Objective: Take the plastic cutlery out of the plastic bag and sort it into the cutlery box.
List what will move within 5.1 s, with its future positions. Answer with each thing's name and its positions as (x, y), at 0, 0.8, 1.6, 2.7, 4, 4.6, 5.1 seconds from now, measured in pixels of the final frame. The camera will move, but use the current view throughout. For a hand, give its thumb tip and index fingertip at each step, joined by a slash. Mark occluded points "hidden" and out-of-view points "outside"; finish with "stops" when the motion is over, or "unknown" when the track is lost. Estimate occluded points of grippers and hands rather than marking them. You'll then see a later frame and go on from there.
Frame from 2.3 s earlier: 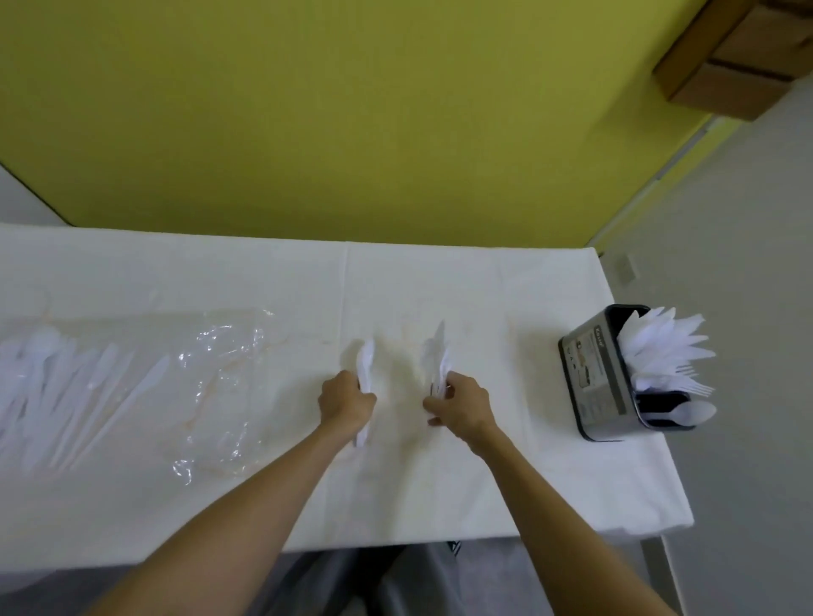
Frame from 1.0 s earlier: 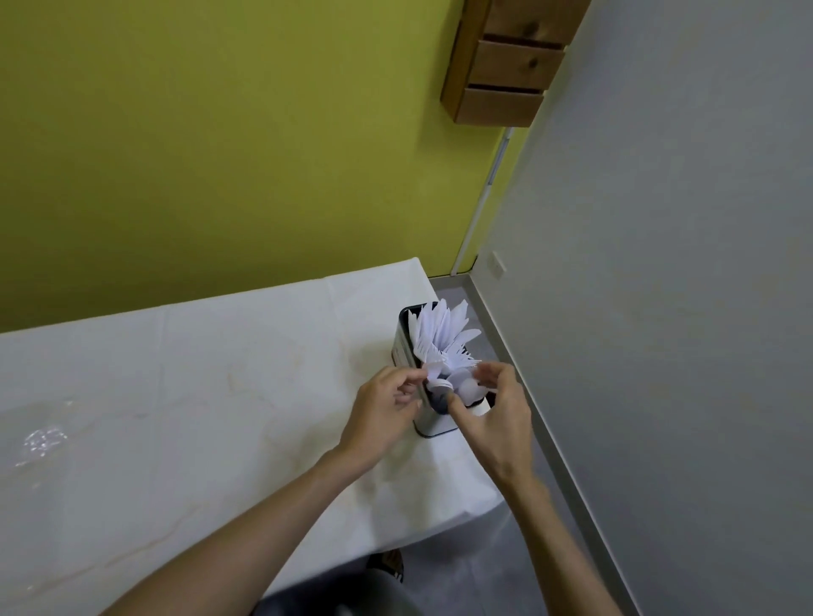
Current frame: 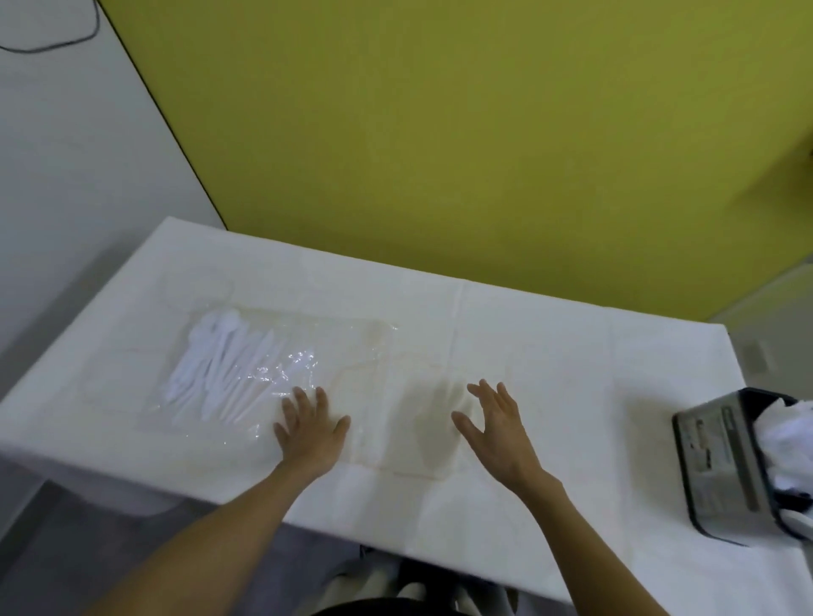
clear plastic bag: (269, 381) (440, 413) (495, 411) (501, 422) (493, 422) (529, 418) (514, 409)
pile of mixed white plastic cutlery: (222, 368) (413, 401) (434, 401) (431, 394) (422, 398) (510, 420) (530, 425)
left hand: (345, 415)/(317, 388) (540, 442)/(545, 464) (502, 385)/(519, 384) (497, 417)/(465, 390) (399, 390)/(386, 399) (492, 347)/(481, 365) (518, 337)/(496, 352)
right hand: (455, 412)/(470, 384) (556, 451)/(566, 455) (638, 446)/(637, 451) (661, 444)/(649, 462) (642, 413)/(599, 416) (584, 438)/(559, 474) (554, 451)/(546, 450)

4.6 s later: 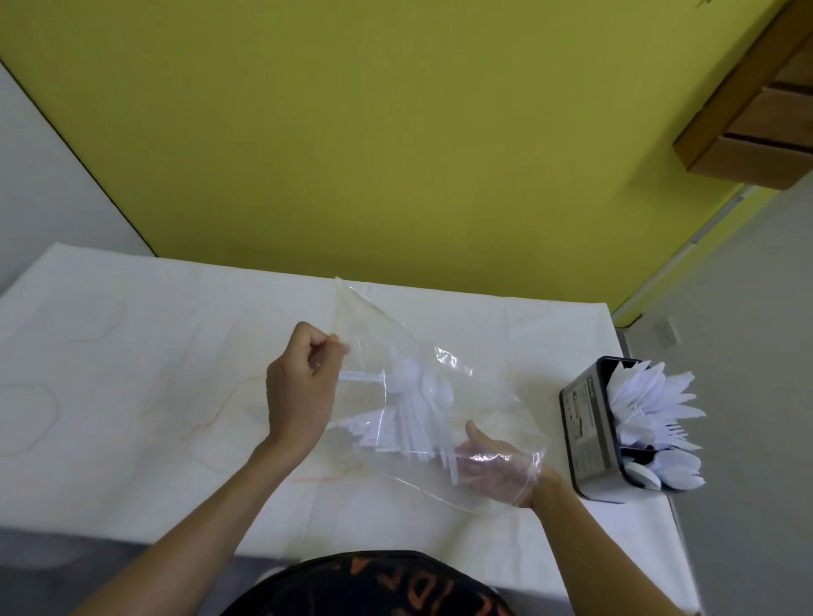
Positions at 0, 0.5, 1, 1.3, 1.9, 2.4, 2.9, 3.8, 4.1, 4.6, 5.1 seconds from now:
clear plastic bag: (426, 409) (428, 409) (378, 400) (361, 400) (324, 399) (314, 393) (324, 390) (308, 389) (270, 392) (266, 395) (255, 394)
pile of mixed white plastic cutlery: (406, 413) (440, 421) (433, 415) (428, 411) (422, 414) (431, 410) (440, 405) (451, 406) (439, 406) (440, 410) (424, 407)
left hand: (334, 340)/(327, 358) (351, 327)/(336, 344) (303, 310)/(289, 321) (284, 318)/(281, 322) (275, 341)/(239, 324) (332, 396)/(321, 370) (343, 400)/(320, 376) (344, 414)/(329, 390) (303, 415)/(283, 391) (310, 417)/(296, 395) (302, 416)/(291, 395)
right hand: (461, 421)/(442, 458) (440, 437)/(435, 438) (461, 427)/(482, 422) (463, 441)/(494, 414) (458, 477)/(453, 447) (396, 440)/(394, 401) (421, 434)/(407, 416) (459, 444)/(433, 430) (480, 438)/(450, 423) (370, 450)/(368, 437) (413, 422)/(413, 418)

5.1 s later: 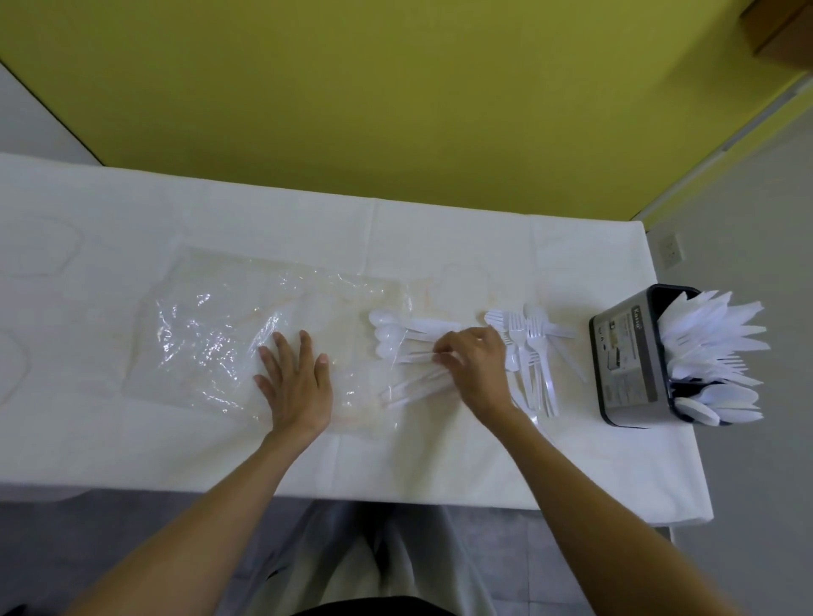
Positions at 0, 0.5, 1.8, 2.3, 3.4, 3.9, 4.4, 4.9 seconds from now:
clear plastic bag: (269, 340) (265, 338) (326, 344) stops
pile of mixed white plastic cutlery: (470, 349) (472, 354) (491, 335) stops
few white plastic knives: hidden hidden (445, 372) (426, 382) (400, 394) (456, 344) (584, 255) (694, 282)
pair of white plastic knives: (523, 406) (523, 406) (557, 422) (568, 388) (484, 422) (647, 406) outside outside
left hand: (318, 356)/(301, 332) (363, 371)/(348, 337) (425, 390)/(415, 383) (409, 409)/(399, 409) (397, 416)/(389, 414) (456, 379)/(458, 379) (613, 305)/(605, 294) (689, 321)/(697, 312)
right hand: (440, 357)/(441, 354) (410, 359)/(409, 330) (530, 426)/(544, 416) (535, 396)/(527, 393) (434, 391)/(434, 393) (516, 355)/(515, 358) outside (730, 319)/(752, 309)

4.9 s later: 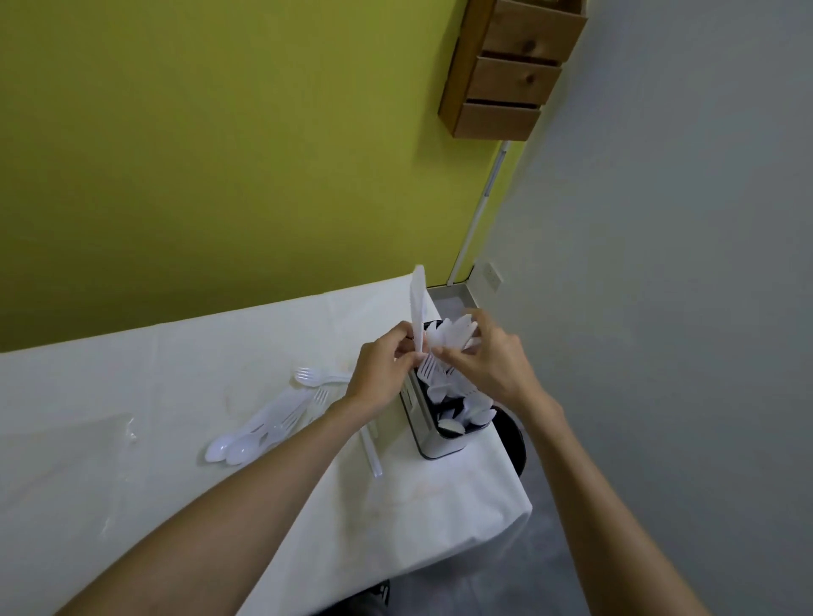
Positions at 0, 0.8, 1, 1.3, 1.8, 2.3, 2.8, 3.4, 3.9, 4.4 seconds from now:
few white plastic knives: (418, 320) (428, 344) hidden hidden hidden hidden hidden hidden hidden hidden
bunch of white plastic knives: hidden hidden hidden hidden (276, 469) (282, 464) (290, 468) (308, 453) (312, 453) (204, 473)
small bunch of white plastic knives: hidden hidden hidden hidden (315, 428) (315, 428) (327, 430) (365, 431) (351, 430) (244, 466)
left hand: (422, 353)/(424, 344) (368, 390)/(371, 381) (334, 405)/(341, 397) (275, 458)/(263, 452) (228, 500)/(213, 514) (261, 484)/(246, 489) (270, 487)/(249, 502) (311, 453)/(302, 445) (297, 481)/(293, 469) (208, 475)/(203, 491)
right hand: (432, 345)/(457, 329) (436, 332)/(435, 328) (419, 343)/(420, 317) (360, 392)/(351, 381) (355, 447)/(361, 434) (355, 448)/(366, 440) (334, 466)/(347, 480) (363, 435)/(369, 441) (347, 448)/(350, 445) (243, 487)/(261, 480)

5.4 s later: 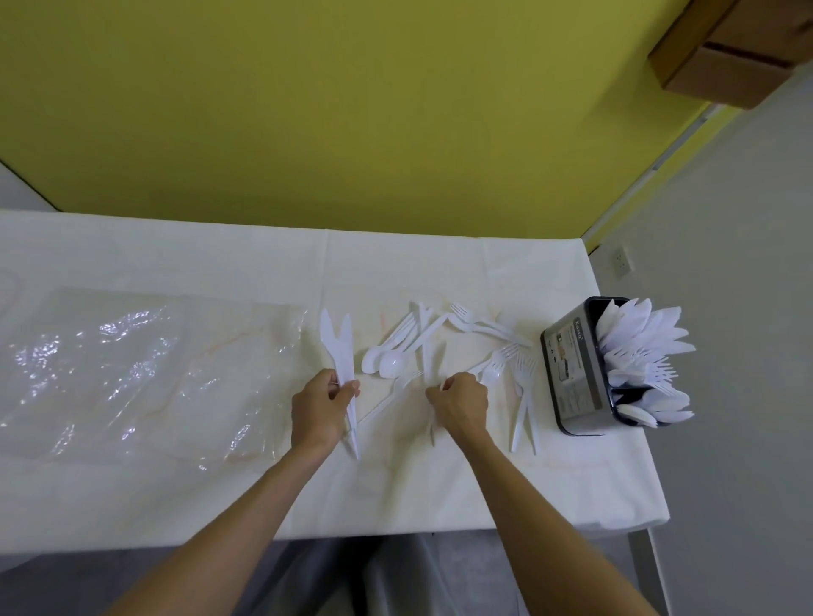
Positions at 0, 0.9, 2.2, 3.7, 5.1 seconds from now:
bunch of white plastic knives: (343, 378) (340, 377) (362, 344) (609, 279) (612, 291)
small bunch of white plastic knives: (428, 375) (440, 406) (454, 367) (685, 307) (681, 325)
left hand: (354, 380)/(347, 395) (348, 385)/(343, 387) (372, 360)/(362, 374) (633, 301)/(623, 303) (633, 311)/(627, 307)
right hand: (434, 395)/(443, 403) (439, 418)/(446, 424) (440, 377)/(444, 382) (657, 322)/(660, 319) (668, 326)/(676, 324)

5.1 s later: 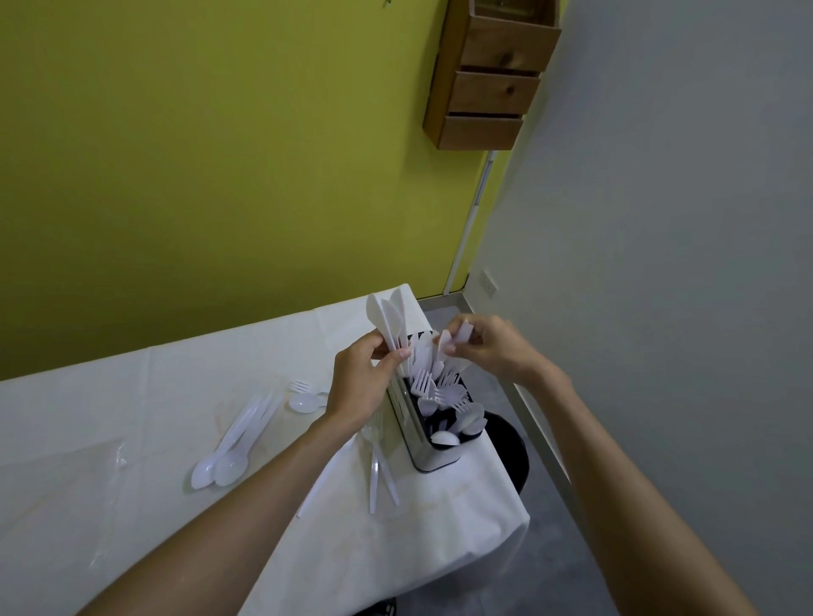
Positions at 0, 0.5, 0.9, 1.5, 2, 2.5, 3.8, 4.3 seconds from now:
bunch of white plastic knives: (394, 333) (398, 322) (383, 324) (402, 321) (391, 302) (433, 350) hidden hidden
left hand: (404, 348)/(403, 344) (409, 345)/(406, 339) (401, 348)/(402, 338) (402, 343)/(410, 339) (405, 331)/(403, 317) (427, 361)/(426, 351) (393, 369)/(394, 360) (315, 457)/(303, 447)
right hand: (439, 350)/(444, 347) (411, 305)/(413, 277) (454, 274)/(455, 273) (407, 309)/(409, 283) (493, 272)/(489, 271) (453, 345)/(453, 344) (420, 338)/(411, 307) (358, 425)/(352, 412)

